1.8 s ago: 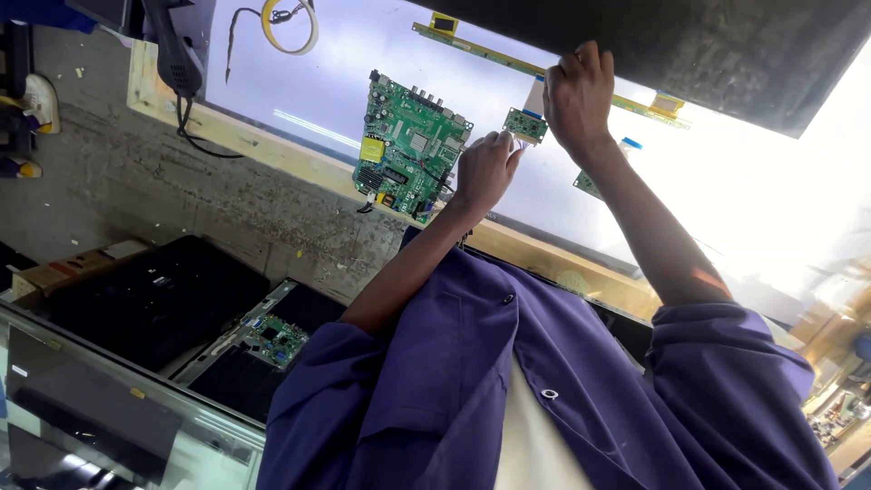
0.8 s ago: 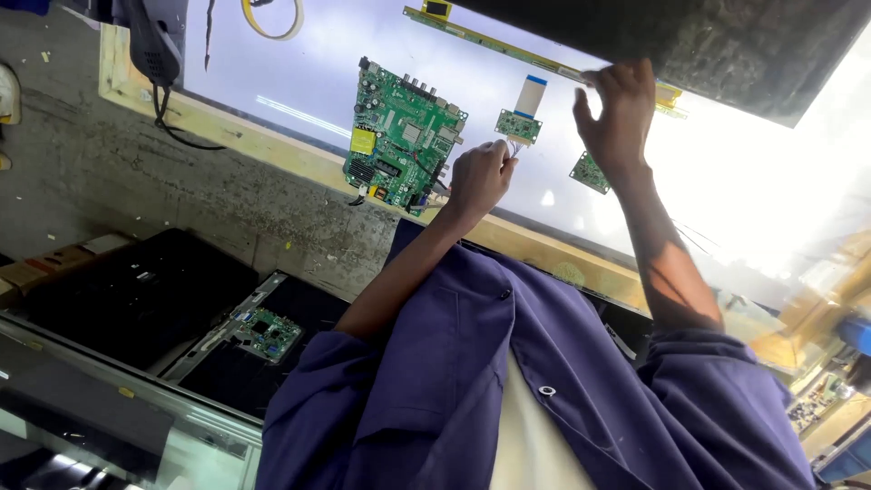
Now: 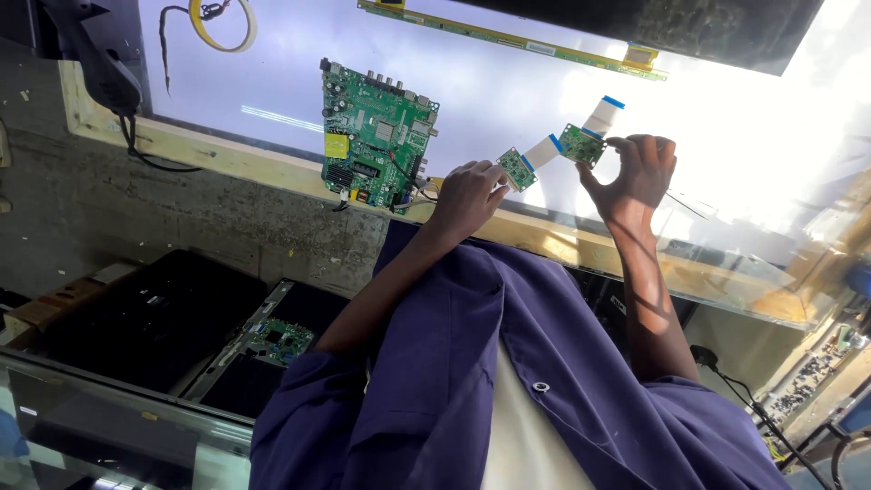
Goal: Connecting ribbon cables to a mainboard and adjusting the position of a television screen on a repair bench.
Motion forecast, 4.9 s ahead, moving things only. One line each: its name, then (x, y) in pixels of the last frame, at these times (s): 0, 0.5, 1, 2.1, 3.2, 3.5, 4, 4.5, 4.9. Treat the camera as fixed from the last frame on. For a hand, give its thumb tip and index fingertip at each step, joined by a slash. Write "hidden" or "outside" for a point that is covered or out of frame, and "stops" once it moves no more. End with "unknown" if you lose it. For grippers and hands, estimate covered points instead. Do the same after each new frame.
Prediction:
small green board with ribbon cable: (581, 144) (513, 117) (495, 94) (497, 91) (498, 89) (499, 84) (499, 89) (501, 87) (501, 82)
dark cable with white connector: (425, 193) (475, 196) stops
left hand: (505, 188)/(502, 184) (485, 112)/(484, 108) (495, 51)/(483, 73) (495, 48)/(482, 71) (496, 44)/(483, 67) (498, 43)/(483, 59) (498, 48)/(487, 62) (498, 45)/(486, 53) (493, 39)/(494, 19)
right hand: (581, 161)/(611, 142) (515, 132)/(539, 110) (490, 106)/(515, 82) (495, 103)/(516, 77) (494, 101)/(515, 74) (495, 95)/(516, 73) (518, 63)/(516, 68) (515, 56)/(518, 71) (517, 55)/(519, 69)

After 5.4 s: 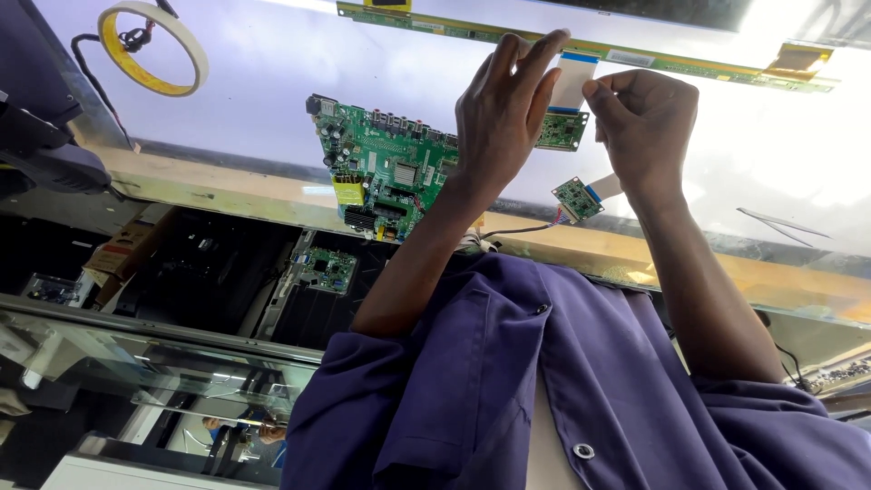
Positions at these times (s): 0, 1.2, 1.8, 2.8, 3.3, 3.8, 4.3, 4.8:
small green board with ribbon cable: (577, 200) (577, 200) (577, 200) (577, 200) (577, 200) (577, 200) (568, 210) (572, 226)
dark cable with white connector: (524, 230) (524, 230) (524, 230) (524, 230) (524, 230) (524, 230) (547, 227) (542, 226)
left hand: (555, 69)/(561, 33) (569, 83)/(564, 32) (561, 89)/(561, 32) (563, 92)/(560, 33) (545, 113)/(534, 72) (426, 278)/(424, 263) (545, 250)/(539, 238) (554, 249)/(548, 231)
right hand: (588, 78)/(590, 99) (584, 78)/(588, 101) (585, 81)/(588, 99) (598, 97)/(581, 63) (649, 126)/(630, 108) (536, 254)/(535, 245) (590, 247)/(569, 218) (575, 266)/(575, 230)

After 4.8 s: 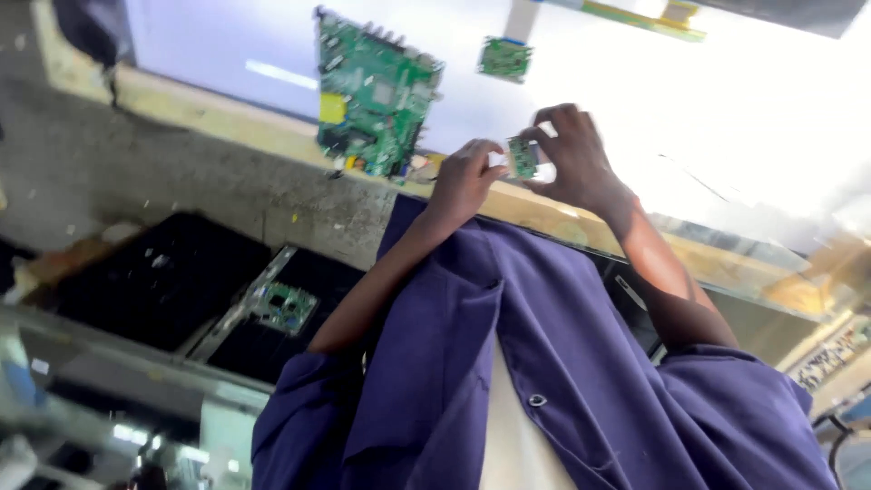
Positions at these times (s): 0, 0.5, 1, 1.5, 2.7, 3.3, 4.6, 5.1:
small green board with ribbon cable: (523, 157) (529, 170) (524, 174) (643, 122) (663, 127) stops
dark cable with white connector: (498, 162) (499, 175) (493, 180) (493, 141) (490, 108) (471, 142) stops
left hand: (506, 167)/(502, 150) (510, 181)/(512, 167) (508, 195)/(505, 167) (507, 151)/(492, 129) (493, 97)/(482, 93) (492, 78)/(495, 70) stops
right hand: (524, 181)/(523, 137) (523, 197)/(522, 147) (513, 211)/(523, 152) (626, 146)/(654, 91) (489, 111)/(486, 109) (505, 79)/(497, 94) stops

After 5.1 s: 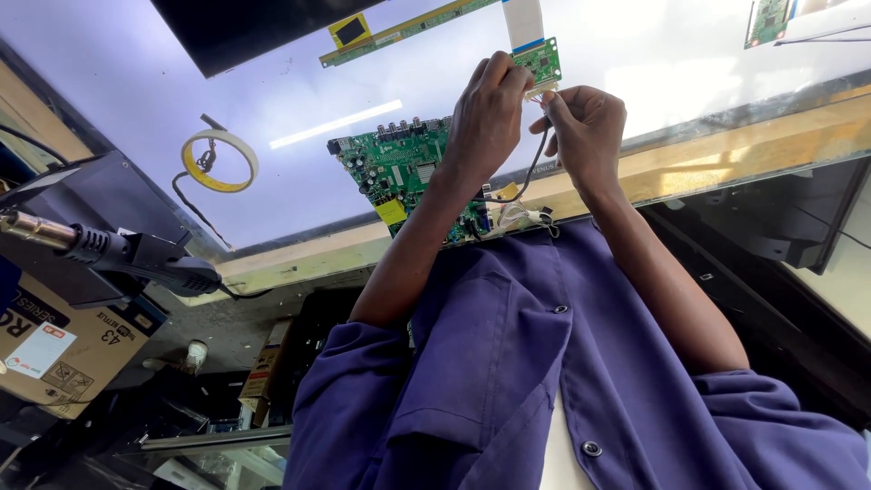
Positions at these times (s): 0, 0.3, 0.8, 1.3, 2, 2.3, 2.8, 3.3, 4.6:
dark cable with white connector: (533, 162) (535, 160) (532, 152) (532, 149) (535, 139) (536, 135) (527, 145) stops
white wire bundle with yellow tag: (528, 216) (528, 216) (528, 216) (528, 216) (528, 216) (528, 216) (528, 216) (528, 216) (506, 245)
left hand: (523, 91)/(526, 89) (532, 104)/(528, 88) (529, 95)/(523, 97) (530, 98)/(525, 96) (534, 95)/(527, 102) (523, 121)/(530, 109) (443, 280)/(448, 266) (429, 286)/(418, 276) (519, 286)/(519, 283)
right hand: (544, 89)/(540, 112) (545, 88)/(541, 118) (551, 88)/(551, 75) (547, 77)/(551, 89) (555, 78)/(561, 91) (577, 102)/(561, 97) (578, 98)/(561, 104) (583, 110)/(558, 124) (516, 248)/(519, 239)

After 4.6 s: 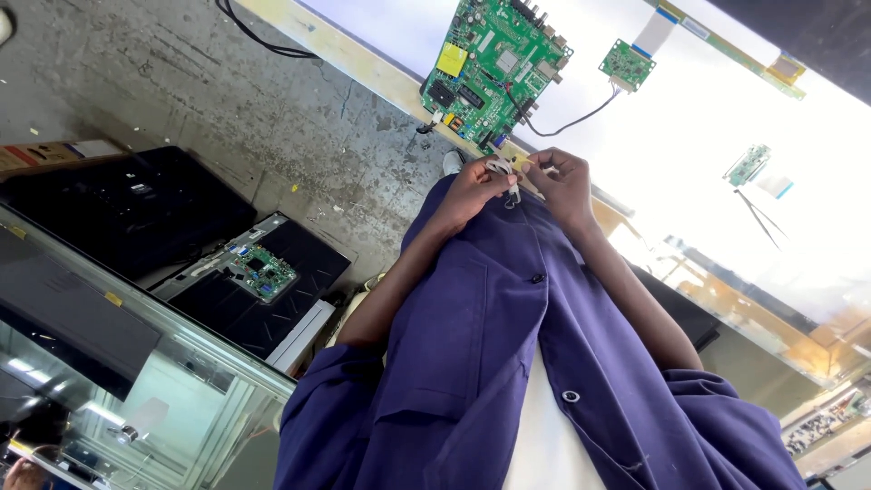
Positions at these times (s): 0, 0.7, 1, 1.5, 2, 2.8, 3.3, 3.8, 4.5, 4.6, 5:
left hand: (519, 176)/(511, 183) (534, 168)/(528, 167) (538, 170)/(523, 153) (535, 156)/(500, 169) outside outside outside outside outside outside outside
right hand: (523, 166)/(528, 165) (534, 158)/(539, 161) (562, 151)/(560, 151) (642, 110)/(635, 113) (649, 106)/(641, 109) (656, 100)/(646, 105) (657, 101)/(648, 104) (656, 103)/(647, 106) stops

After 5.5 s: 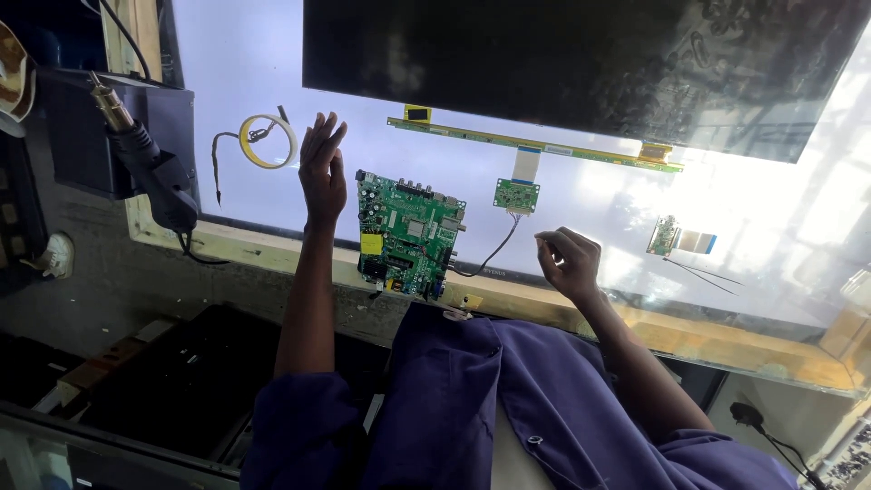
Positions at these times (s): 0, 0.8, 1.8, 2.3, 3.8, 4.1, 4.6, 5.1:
black television screen panel: (574, 65) (574, 65) (574, 65) (574, 65) (574, 65) (574, 65) (574, 65) (529, 30)
left hand: (337, 147)/(347, 124) (336, 148)/(347, 124) (333, 151)/(345, 128) (334, 151)/(345, 128) (337, 146)/(349, 125) (338, 145)/(348, 123) (353, 128)/(353, 110) (408, 131)/(392, 132)
right hand: (538, 240)/(534, 240) (539, 241)/(534, 241) (548, 218)/(534, 223) (530, 209)/(515, 201) (519, 235)/(530, 196) (521, 233)/(529, 196) (599, 201)/(599, 198) (664, 165)/(684, 197)

